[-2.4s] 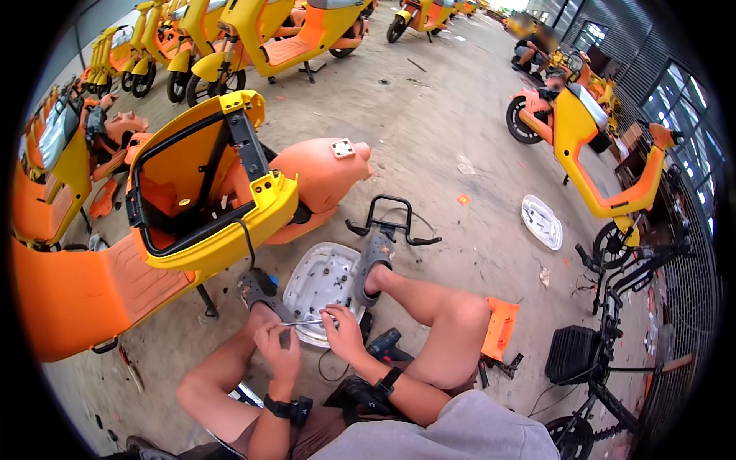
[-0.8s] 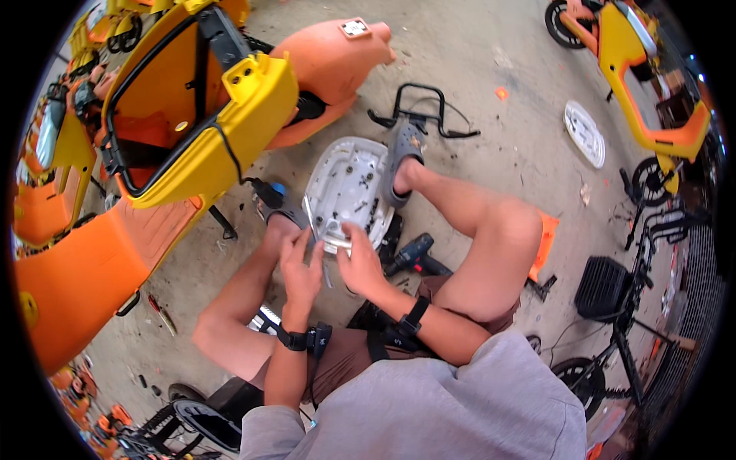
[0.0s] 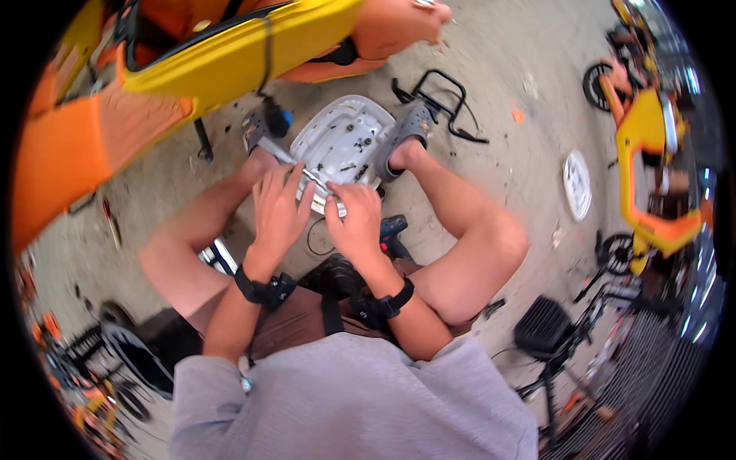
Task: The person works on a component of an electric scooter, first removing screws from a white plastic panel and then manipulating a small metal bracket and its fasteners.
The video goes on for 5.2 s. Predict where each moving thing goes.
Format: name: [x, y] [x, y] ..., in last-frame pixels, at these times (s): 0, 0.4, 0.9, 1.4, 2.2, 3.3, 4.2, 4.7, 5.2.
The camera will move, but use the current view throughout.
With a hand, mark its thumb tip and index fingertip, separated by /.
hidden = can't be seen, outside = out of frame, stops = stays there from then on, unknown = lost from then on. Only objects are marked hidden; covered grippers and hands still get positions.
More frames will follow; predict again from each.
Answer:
silver T-handle socket wrench: [308, 176] [333, 177] [311, 181] [327, 181] [309, 173] [315, 170] [335, 172] [325, 180] [305, 194]
left hand: [309, 186]/[304, 167] [317, 207]/[329, 186] [315, 193]/[306, 169] [318, 189]/[315, 176] [297, 171]/[300, 152] [326, 161]/[304, 123] [337, 187]/[338, 164] [315, 206]/[318, 180] [300, 204]/[299, 190]
right hand: [334, 200]/[333, 186] [345, 187]/[346, 167] [313, 221]/[316, 216] [338, 185]/[339, 167] [336, 193]/[345, 169] [319, 207]/[319, 196] [342, 196]/[345, 163] [340, 195]/[343, 165] [316, 203]/[321, 191]

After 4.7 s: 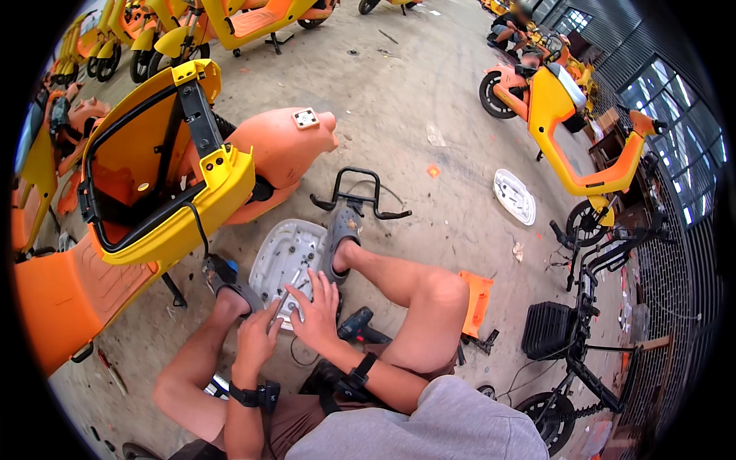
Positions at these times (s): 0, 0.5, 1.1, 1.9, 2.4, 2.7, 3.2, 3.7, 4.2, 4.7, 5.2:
silver T-handle socket wrench: [282, 302] [272, 319] [282, 284] [265, 314] [261, 307] [267, 310] [269, 304] [271, 310] [262, 312] [276, 310] [258, 290]
left hand: [283, 326]/[277, 305] [270, 328]/[266, 317] [256, 318]/[248, 304] [277, 328]/[271, 303] [275, 324]/[257, 301] [274, 326]/[266, 301] [269, 324]/[267, 298] [285, 322]/[275, 301] [272, 319]/[258, 302] [285, 319]/[272, 301] [250, 307]/[226, 287]
right hand: [298, 310]/[290, 287] [283, 323]/[283, 312] [280, 287]/[280, 291] [256, 283]/[258, 292] [247, 295]/[253, 304] [253, 294]/[257, 306] [275, 282]/[286, 277] [283, 299]/[280, 293] [282, 306]/[286, 296] [293, 317]/[293, 309] [275, 292]/[281, 288]

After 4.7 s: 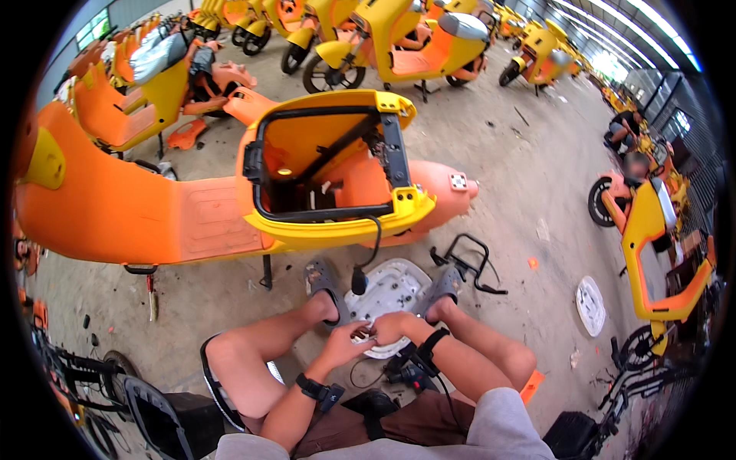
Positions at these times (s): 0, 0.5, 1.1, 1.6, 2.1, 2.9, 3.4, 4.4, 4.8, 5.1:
silver T-handle socket wrench: [366, 331] [359, 309] [356, 319] [355, 318] [351, 317] [354, 319] [386, 318] [386, 332] [384, 341] [365, 330]
left hand: [373, 342]/[367, 323] [346, 320]/[332, 295] [352, 321]/[354, 322] [350, 317]/[354, 323] [350, 320]/[352, 322] [349, 317]/[347, 317] [352, 320]/[351, 316] [386, 349]/[380, 318] [383, 351]/[383, 320] [364, 342]/[370, 315]
right hand: [376, 343]/[377, 337] [373, 316]/[377, 315] [366, 333]/[370, 339] [358, 333]/[364, 337] [350, 327]/[355, 332] [352, 322]/[355, 317] [389, 298]/[382, 301] [393, 320]/[383, 312] [393, 326]/[397, 324] [377, 320]/[381, 317]

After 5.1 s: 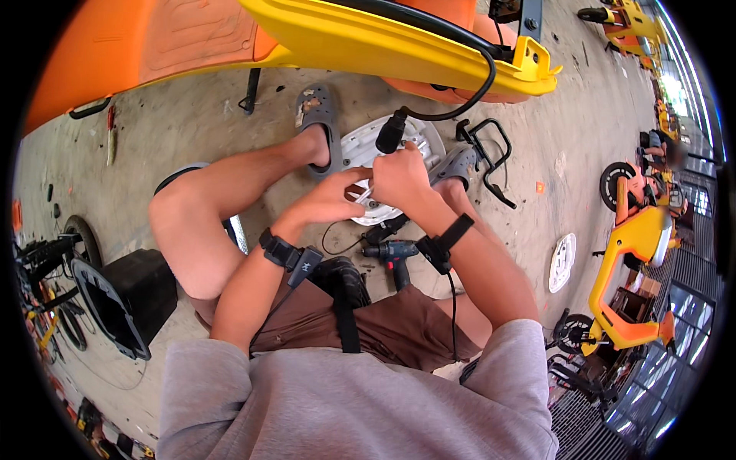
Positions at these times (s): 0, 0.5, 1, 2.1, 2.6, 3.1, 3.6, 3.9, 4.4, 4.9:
silver T-handle socket wrench: [366, 193] [363, 205] [370, 194] [359, 179] [368, 177] [368, 189] [363, 176] [368, 177] [380, 191] [382, 185]
left hand: [361, 211]/[378, 176] [366, 209]/[365, 189] [366, 209]/[370, 202] [347, 190]/[344, 186] [357, 179]/[355, 178] [361, 191]/[360, 188] [355, 178]/[358, 175] [364, 179]/[364, 174] [372, 190]/[372, 185] [375, 183]/[375, 178]
right hand: [384, 185]/[389, 182] [374, 190]/[378, 190] [388, 203]/[390, 196] [366, 199]/[371, 191] [372, 187]/[381, 186] [370, 199]/[380, 196] [366, 188]/[373, 187] [371, 189]/[379, 189] [377, 195]/[388, 191] [380, 188]/[388, 186]

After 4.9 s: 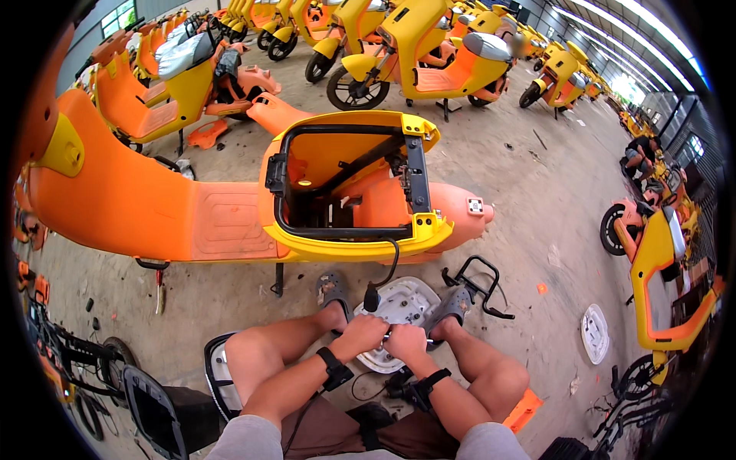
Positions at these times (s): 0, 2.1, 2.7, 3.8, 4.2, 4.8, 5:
silver T-handle socket wrench: [386, 337] [385, 338] [346, 330] [390, 317] [357, 320] [372, 324] [375, 331]
left hand: [380, 337]/[380, 333] [347, 335]/[342, 322] [342, 329]/[345, 330] [392, 325]/[388, 328] [363, 356]/[353, 327] [361, 347]/[365, 331] [373, 350]/[377, 335]
right hand: [386, 339]/[392, 337] [387, 345]/[395, 347] [344, 333]/[343, 347] [364, 337]/[379, 327] [355, 327]/[359, 325] [389, 311]/[397, 298] [389, 304]/[388, 299]

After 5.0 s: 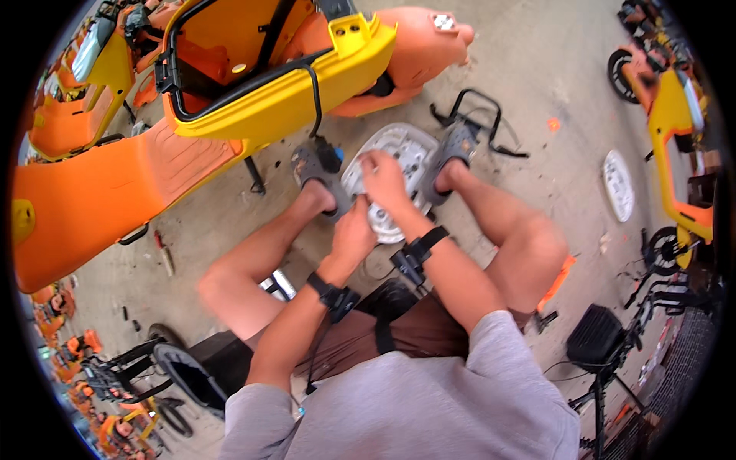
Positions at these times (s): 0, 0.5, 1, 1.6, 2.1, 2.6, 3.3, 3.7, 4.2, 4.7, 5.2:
silver T-handle socket wrench: [362, 195] [373, 186] [369, 204] [360, 213] [362, 216] [365, 218] [368, 223] [369, 221] [374, 211] [358, 211] [392, 193]
left hand: [367, 220]/[367, 200] [360, 199]/[360, 188] [366, 215]/[361, 208] [358, 220]/[352, 212] [358, 226]/[353, 217] [361, 228]/[356, 219] [364, 229]/[358, 219] [361, 233]/[355, 220] [347, 233]/[348, 229] [348, 228]/[349, 223] [344, 221]/[346, 218]
right hand: [369, 158]/[367, 153] [391, 166]/[386, 157] [390, 179]/[385, 170] [376, 187]/[373, 178] [375, 195]/[372, 185] [376, 197]/[374, 186] [379, 197]/[375, 187] [379, 196]/[376, 186] [411, 182]/[406, 175] [391, 188]/[387, 181] [426, 171]/[420, 164]

